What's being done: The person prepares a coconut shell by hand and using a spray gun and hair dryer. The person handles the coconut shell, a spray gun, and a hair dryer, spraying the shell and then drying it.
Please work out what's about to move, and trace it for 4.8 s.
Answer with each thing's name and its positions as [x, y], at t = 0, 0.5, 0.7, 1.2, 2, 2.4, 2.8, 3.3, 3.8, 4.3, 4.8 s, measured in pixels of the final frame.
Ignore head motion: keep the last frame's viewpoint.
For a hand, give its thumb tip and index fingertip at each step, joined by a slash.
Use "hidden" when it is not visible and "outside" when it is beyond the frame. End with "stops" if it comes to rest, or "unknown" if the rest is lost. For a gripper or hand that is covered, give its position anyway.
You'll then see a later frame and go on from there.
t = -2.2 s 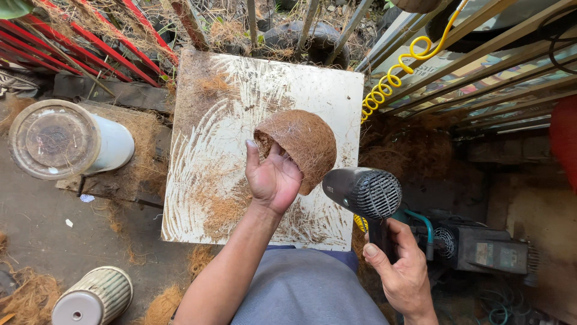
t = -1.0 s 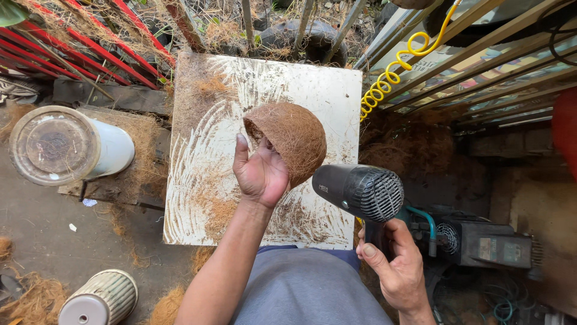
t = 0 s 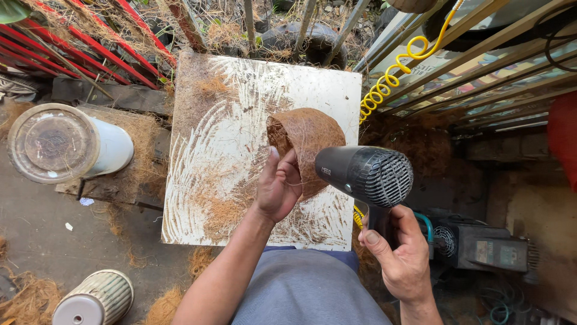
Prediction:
brown coconut fiber shell bowl: [305, 147] [308, 157] [305, 165] [306, 172] [305, 173] [289, 171] [305, 173] [300, 176] [298, 173] [305, 166] [301, 161]
black hair dryer: [366, 177] [359, 175] [344, 183] [340, 193] [337, 192] [337, 193] [336, 194] [342, 190] [344, 183] [340, 184] [325, 182]
left hand: [275, 148]/[312, 140] [268, 153]/[289, 153] [268, 157]/[295, 161] [271, 160]/[298, 164] [274, 163]/[298, 167] [270, 161]/[301, 174] [267, 160]/[287, 162] [268, 159]/[283, 161] [270, 164]/[292, 163] [269, 164]/[288, 165] [256, 160]/[280, 160]
right hand: [367, 233]/[376, 216] [362, 229]/[372, 210] [354, 232]/[361, 210] [353, 240]/[359, 218] [351, 240]/[357, 217] [351, 240]/[357, 216] [351, 241]/[356, 217] [354, 236]/[361, 215] [353, 231]/[361, 213] [351, 232]/[357, 209] [337, 230]/[344, 207]

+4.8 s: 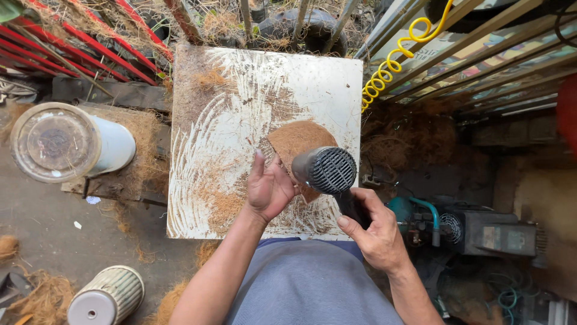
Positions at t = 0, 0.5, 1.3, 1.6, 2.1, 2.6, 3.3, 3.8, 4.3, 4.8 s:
brown coconut fiber shell bowl: [302, 151] [299, 146] [286, 146] [286, 145] [284, 139] [292, 146] [285, 143] [288, 139] [284, 141] [284, 152]
black hair dryer: [326, 172] [338, 184] [357, 182] [354, 179] [333, 176] [345, 181] [359, 181] [355, 178] [357, 177] [352, 181]
left hand: [256, 152]/[281, 152] [242, 148]/[283, 130] [232, 148]/[267, 128] [242, 154]/[279, 133] [266, 165]/[281, 182] [262, 160]/[302, 147] [233, 151]/[267, 129] [235, 151]/[276, 129] [237, 150]/[269, 128] [240, 151]/[263, 136]
right hand: [340, 219]/[347, 196] [353, 232]/[358, 206] [364, 228]/[368, 210] [359, 228]/[365, 212] [343, 226]/[352, 200] [354, 231]/[362, 206] [364, 228]/[368, 211] [359, 227]/[362, 213] [359, 226]/[363, 208] [354, 229]/[358, 212]

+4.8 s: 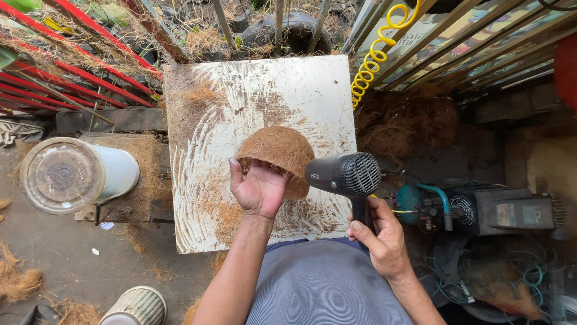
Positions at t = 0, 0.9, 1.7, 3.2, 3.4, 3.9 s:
brown coconut fiber shell bowl: [277, 155] [287, 152] [293, 155] [284, 151] [284, 158] [276, 148]
left hand: [233, 161]/[254, 143] [232, 158]/[269, 140] [258, 154]/[283, 141] [239, 155]/[263, 138] [240, 158]/[260, 141] [228, 158]/[257, 133]

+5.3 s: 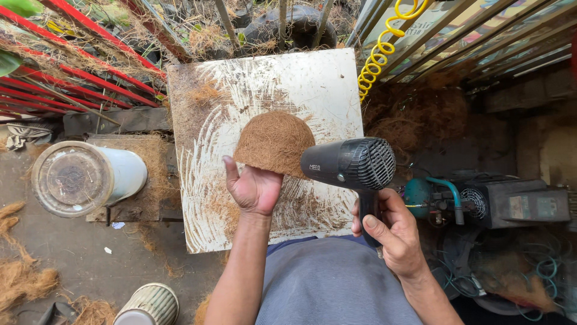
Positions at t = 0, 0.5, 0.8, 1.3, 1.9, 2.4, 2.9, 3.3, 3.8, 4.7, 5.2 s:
brown coconut fiber shell bowl: [275, 144] [273, 142] [275, 142] [278, 151] [324, 139] [456, 106] [441, 106] [413, 115] [303, 172] [271, 202] [268, 172]
black hair dryer: [352, 165] [357, 165] [362, 167] [397, 145] outside outside outside outside hidden hidden hidden
left hand: [225, 157]/[251, 131] [231, 157]/[244, 136] [231, 156]/[244, 136] [244, 155]/[262, 134] [288, 153]/[294, 139] [374, 121]/[376, 111] [358, 133]/[376, 123] [333, 142]/[367, 123] [277, 186]/[313, 159] [212, 229]/[247, 196] [208, 224]/[243, 181]
right hand: [366, 217]/[365, 206] [372, 217]/[368, 202] [376, 218]/[372, 201] [394, 201]/[401, 184] outside outside outside outside [360, 134]/[335, 125] [324, 158]/[316, 159] [335, 149]/[333, 145]

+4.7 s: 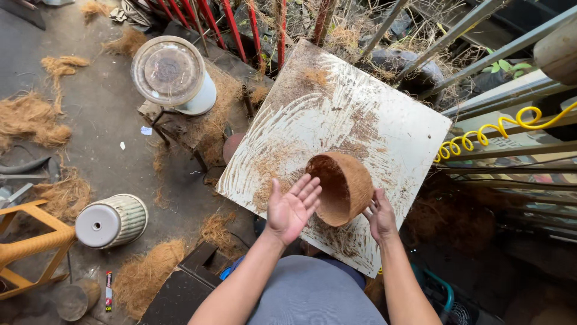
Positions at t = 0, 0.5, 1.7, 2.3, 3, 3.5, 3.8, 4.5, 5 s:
brown coconut fiber shell bowl: [340, 188] [385, 175] stops
left hand: [269, 178]/[308, 173] [281, 170]/[325, 157] [391, 188]/[406, 165] [372, 195]/[361, 158] [299, 148]/[336, 133] [305, 184]/[322, 177] [319, 192]/[334, 184] [314, 247]/[297, 166] [312, 242]/[298, 167]
right hand: [381, 187]/[371, 184] [399, 185]/[393, 181] [453, 141]/[423, 115] [435, 168]/[396, 124] [271, 252]/[267, 208] [302, 212]/[295, 161] [304, 180]/[302, 198] [333, 191]/[317, 196] [337, 190]/[324, 192]

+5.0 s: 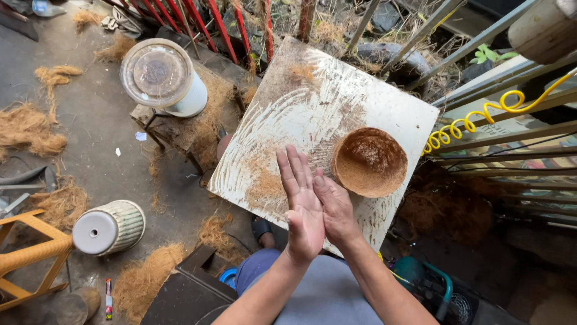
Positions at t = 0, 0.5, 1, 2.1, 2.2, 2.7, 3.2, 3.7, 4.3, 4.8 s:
left hand: [287, 221]/[276, 153] [282, 225]/[283, 158] [266, 216]/[278, 157] [249, 176]/[287, 149] [240, 176]/[281, 146] [227, 182]/[279, 149] [255, 174]/[298, 153] [251, 181]/[305, 156] [231, 190]/[276, 146] [251, 182]/[285, 143]
right hand: [321, 178]/[308, 181] [314, 191]/[314, 176] [320, 185]/[317, 185] [288, 192]/[291, 147] [260, 248]/[254, 187] [269, 216]/[276, 171] [291, 176]/[301, 191] [340, 150]/[332, 172] [305, 187]/[312, 200] [312, 186]/[310, 199]

